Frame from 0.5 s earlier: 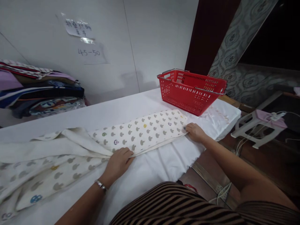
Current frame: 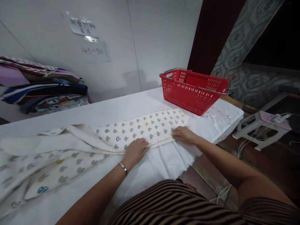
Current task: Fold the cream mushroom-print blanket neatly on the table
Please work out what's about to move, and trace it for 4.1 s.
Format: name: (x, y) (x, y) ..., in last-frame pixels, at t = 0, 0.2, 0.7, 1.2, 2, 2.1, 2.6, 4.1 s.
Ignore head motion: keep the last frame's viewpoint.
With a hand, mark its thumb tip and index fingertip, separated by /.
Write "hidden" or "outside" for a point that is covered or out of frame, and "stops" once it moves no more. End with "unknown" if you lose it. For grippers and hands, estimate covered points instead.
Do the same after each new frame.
left hand: (148, 147)/(148, 147) (148, 144)/(147, 147) (148, 151)/(147, 151) (133, 150)/(140, 147) (139, 151)/(141, 150) (139, 151)/(140, 151) (134, 152)/(134, 153) (144, 147)/(150, 144)
right hand: (174, 137)/(174, 138) (175, 134)/(175, 137) (182, 139)/(177, 139) (193, 128)/(189, 128) (188, 126)/(192, 128) (187, 125)/(191, 127) (185, 128)/(189, 129) (190, 124)/(187, 120)

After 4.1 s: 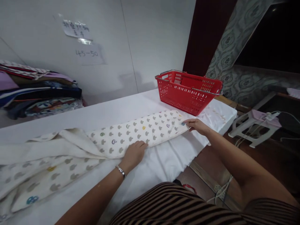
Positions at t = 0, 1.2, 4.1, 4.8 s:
cream mushroom-print blanket: (101, 143) (92, 152) (93, 154) (80, 159)
left hand: (141, 149)/(147, 146) (113, 138)/(115, 134) (82, 141)/(85, 140) (75, 148)/(75, 152)
right hand: (186, 125)/(183, 121) (178, 109)/(176, 110) unknown

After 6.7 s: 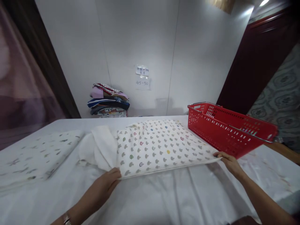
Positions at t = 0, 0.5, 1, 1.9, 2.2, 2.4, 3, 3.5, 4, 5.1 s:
cream mushroom-print blanket: (145, 148) (148, 153) (151, 155) (143, 151) (145, 151) (142, 151) (132, 152) (130, 153) (132, 152) (128, 153)
left hand: (121, 181)/(120, 188) (123, 192)/(121, 202) (126, 187)/(124, 192) (105, 173)/(108, 172) (96, 152)/(99, 152) (82, 142)/(85, 143) (33, 173)/(33, 171) (48, 173)/(47, 176) (53, 176)/(51, 179) (56, 178)/(52, 172)
right hand: (217, 159)/(217, 161) (223, 171)/(220, 172) (142, 196)/(137, 185) (131, 190)/(133, 193) (132, 193)/(135, 193) (131, 193)/(136, 192) (133, 197)/(135, 198) (134, 198)/(134, 202) unknown

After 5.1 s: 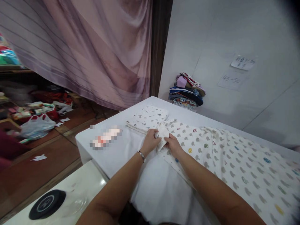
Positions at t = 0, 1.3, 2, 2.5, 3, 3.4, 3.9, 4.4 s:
cream mushroom-print blanket: (226, 162) (224, 162) (225, 161) (228, 163) (231, 166) (235, 169) (238, 172) (262, 166)
left hand: (159, 138)/(158, 133) (158, 132)/(159, 134) (158, 132)/(157, 134) (150, 126)/(149, 129) (153, 121)/(151, 115) (156, 118)/(156, 114) (155, 120)/(156, 116) (197, 62)/(197, 61)
right hand: (164, 137)/(163, 135) (163, 134)/(162, 132) (159, 139)/(153, 133) (196, 187)/(191, 173) outside/(239, 212) (220, 211)/(214, 199) (211, 192)/(206, 190) (240, 171)/(234, 171)

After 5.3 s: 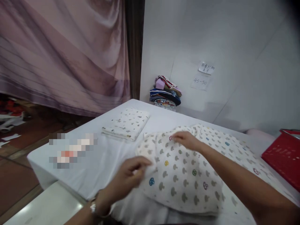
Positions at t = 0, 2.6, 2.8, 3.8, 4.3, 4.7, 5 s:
cream mushroom-print blanket: (206, 164) (190, 153) (194, 154) (192, 151) (192, 151) (191, 146) (191, 148)
right hand: (174, 141)/(172, 143) (216, 204)/(204, 198) (207, 201)/(201, 195) (184, 191)/(179, 189) (159, 189)/(159, 188) (148, 179)/(148, 181) (149, 173)/(149, 176)

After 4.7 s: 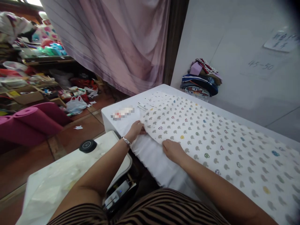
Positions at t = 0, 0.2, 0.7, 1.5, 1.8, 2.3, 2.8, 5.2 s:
cream mushroom-print blanket: (213, 134) (213, 135) (214, 135) (213, 135) (214, 135) (214, 135) (213, 135) (262, 123)
left hand: (146, 124)/(145, 122) (149, 128)/(148, 125) (151, 132)/(150, 130) (151, 132)/(151, 129) (152, 132)/(152, 129) (158, 135)/(154, 132) (156, 134)/(154, 132) (181, 46)/(179, 46)
right hand: (164, 146)/(164, 148) (166, 143)/(166, 145) (164, 145)/(164, 146) (167, 151)/(163, 147) (165, 146)/(165, 147) (161, 141)/(158, 136) (162, 142)/(159, 136) (237, 147)/(226, 130)

